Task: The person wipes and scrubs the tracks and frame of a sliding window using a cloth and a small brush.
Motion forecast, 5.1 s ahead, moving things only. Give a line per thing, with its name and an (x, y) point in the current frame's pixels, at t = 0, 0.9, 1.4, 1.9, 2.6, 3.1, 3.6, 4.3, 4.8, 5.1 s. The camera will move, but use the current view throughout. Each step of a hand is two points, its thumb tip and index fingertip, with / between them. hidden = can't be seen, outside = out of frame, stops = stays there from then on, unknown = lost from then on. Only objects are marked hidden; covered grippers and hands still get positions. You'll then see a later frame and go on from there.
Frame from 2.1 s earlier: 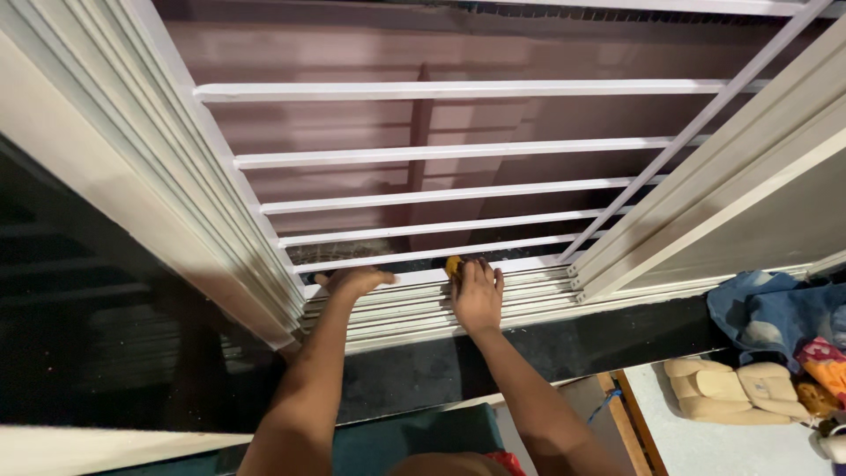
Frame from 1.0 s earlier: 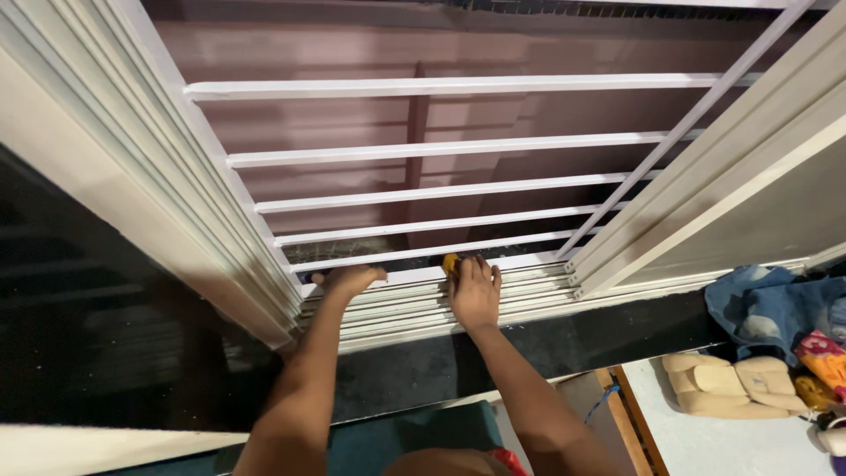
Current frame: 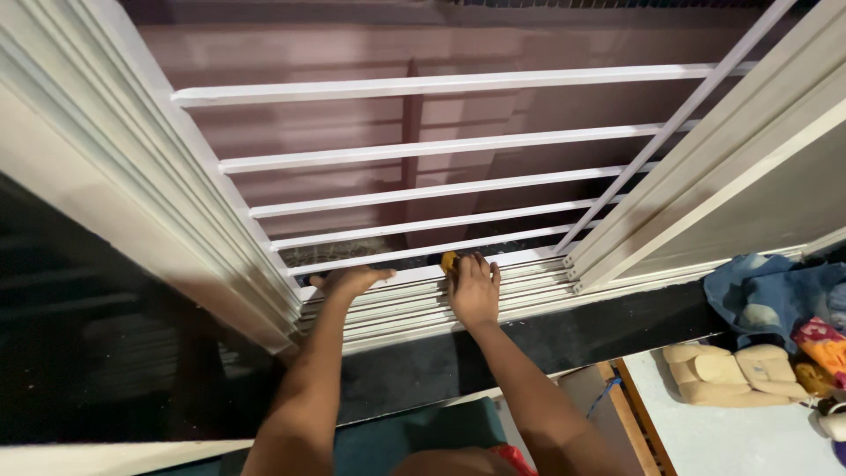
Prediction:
left hand: (393, 272)/(374, 262) (388, 281)/(381, 276) (387, 274)/(373, 275) (389, 275)/(378, 273) (380, 270)/(375, 266) (382, 275)/(378, 271) (385, 274)/(372, 271) (383, 275)/(374, 273) (386, 278)/(375, 276) (393, 280)/(377, 281)

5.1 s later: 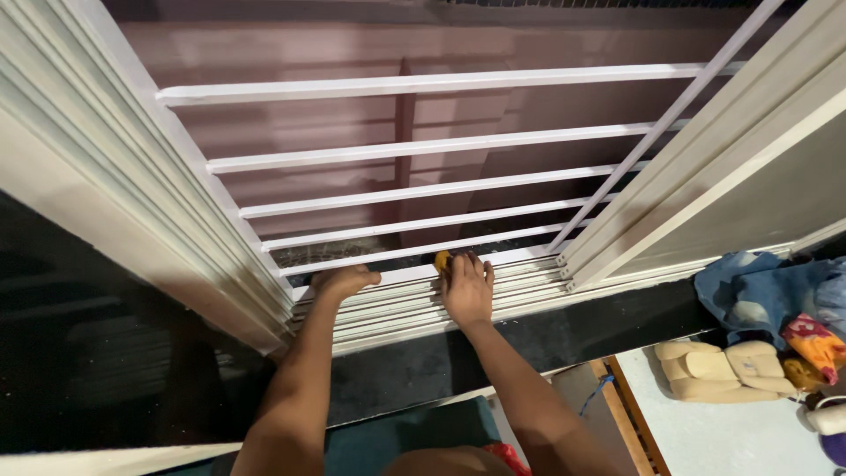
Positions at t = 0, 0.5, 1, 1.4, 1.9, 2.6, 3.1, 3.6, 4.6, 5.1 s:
left hand: (386, 283)/(370, 284) (376, 278)/(375, 280) (384, 277)/(368, 275) (372, 288)/(370, 273) (377, 285)/(375, 279) (381, 271)/(370, 278) (387, 312)/(393, 270) (330, 291)/(334, 285) (342, 287)/(341, 281) (348, 287)/(341, 282)
right hand: (445, 276)/(455, 261) (444, 278)/(454, 260) (444, 278)/(454, 261) (444, 277)/(453, 261) (444, 276)/(455, 260) (442, 275)/(452, 260) (387, 292)/(385, 282) (393, 281)/(397, 269) (391, 289)/(394, 271) (395, 299)/(388, 284)

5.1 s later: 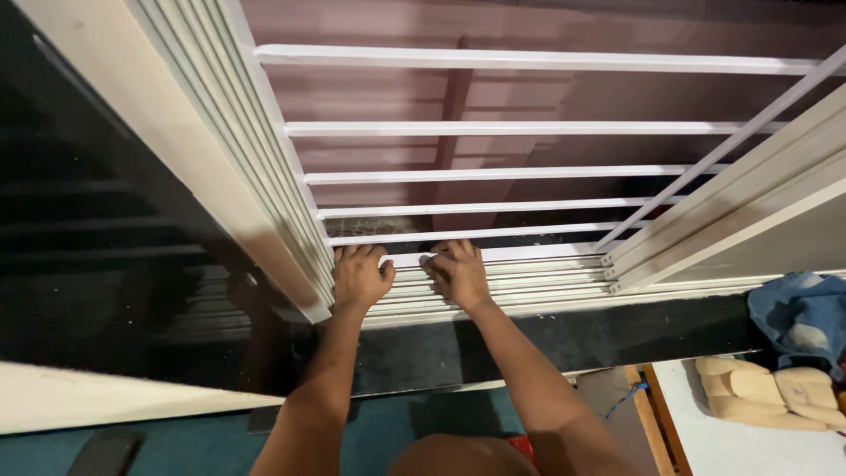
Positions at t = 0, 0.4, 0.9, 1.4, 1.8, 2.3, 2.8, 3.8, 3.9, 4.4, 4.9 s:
left hand: (388, 262)/(382, 256) (389, 261)/(383, 257) (389, 260)/(384, 255) (390, 262)/(383, 256) (389, 260)/(384, 255) (388, 260)/(384, 254) (406, 260)/(404, 249) (409, 258)/(406, 259) (412, 256)/(406, 257) (414, 254)/(405, 252) (421, 253)/(408, 254)
right hand: (433, 280)/(428, 264) (431, 284)/(421, 267) (434, 262)/(435, 243) (416, 259)/(429, 253) (417, 257)/(429, 250) (412, 261)/(431, 247) (446, 260)/(458, 244) (448, 248)/(457, 241) stops

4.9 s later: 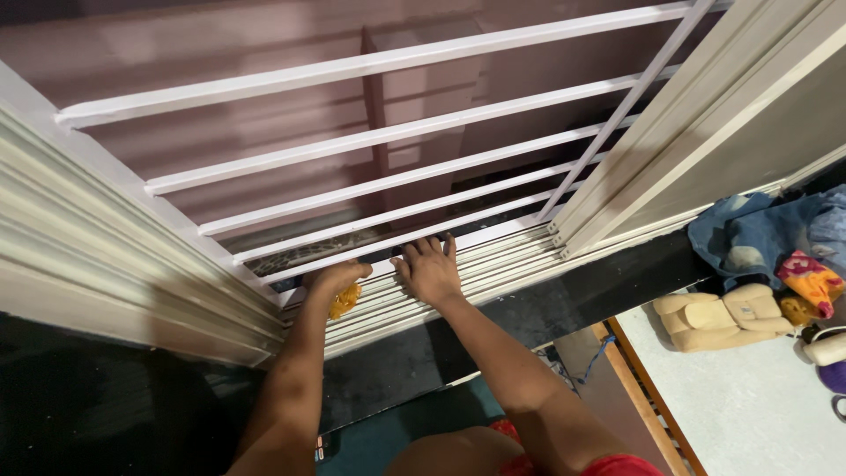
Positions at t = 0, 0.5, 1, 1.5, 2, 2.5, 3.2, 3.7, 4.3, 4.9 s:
small yellow cloth: (342, 300) (346, 300) (344, 300) (342, 301) (343, 300) (342, 298) (401, 265) (398, 263) (402, 269) (302, 314)
left hand: (372, 269)/(361, 273) (368, 270)/(357, 266) (369, 271)/(360, 275) (365, 273)/(357, 276) (367, 270)/(357, 274) (345, 297)/(330, 276) (397, 290)/(417, 272) (401, 289)/(406, 253) (367, 328)/(365, 312) (347, 352)/(343, 350)
right hand: (395, 260)/(407, 252) (395, 262)/(406, 252) (394, 262)/(406, 252) (393, 261)/(404, 251) (394, 263)/(406, 253) (402, 262)/(417, 242) (444, 253)/(446, 238) (489, 268)/(493, 238) (396, 274)/(401, 254) (312, 314)/(293, 306)

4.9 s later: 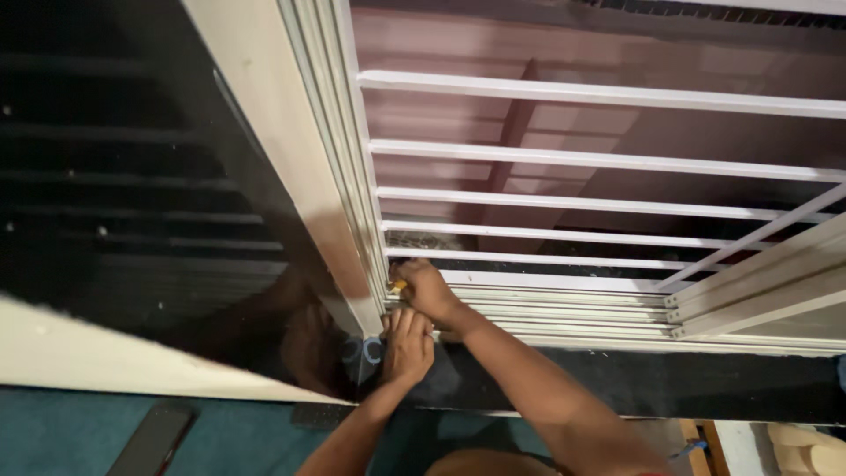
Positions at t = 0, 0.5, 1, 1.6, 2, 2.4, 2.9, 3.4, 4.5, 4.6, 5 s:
small yellow cloth: (398, 284) (482, 281) (557, 278) (622, 299) (666, 313) (512, 300) (527, 290) (631, 296) (575, 296) (596, 298) (625, 290)
left hand: (428, 331)/(425, 328) (432, 327)/(432, 308) (439, 325)/(433, 288) (431, 320)/(432, 286) (433, 322)/(434, 287) (431, 322)/(433, 290) (425, 324)/(423, 308) (431, 323)/(427, 310) (446, 329)/(435, 311) stops
right hand: (406, 288)/(393, 275) (483, 294)/(473, 278) (539, 292)/(539, 280) (622, 293)/(618, 291) (622, 292)/(623, 287) (474, 296)/(480, 286) (541, 300)/(538, 285) (631, 297)/(638, 292) (583, 308)/(586, 288) (608, 307)/(606, 288) (623, 292)/(638, 281)

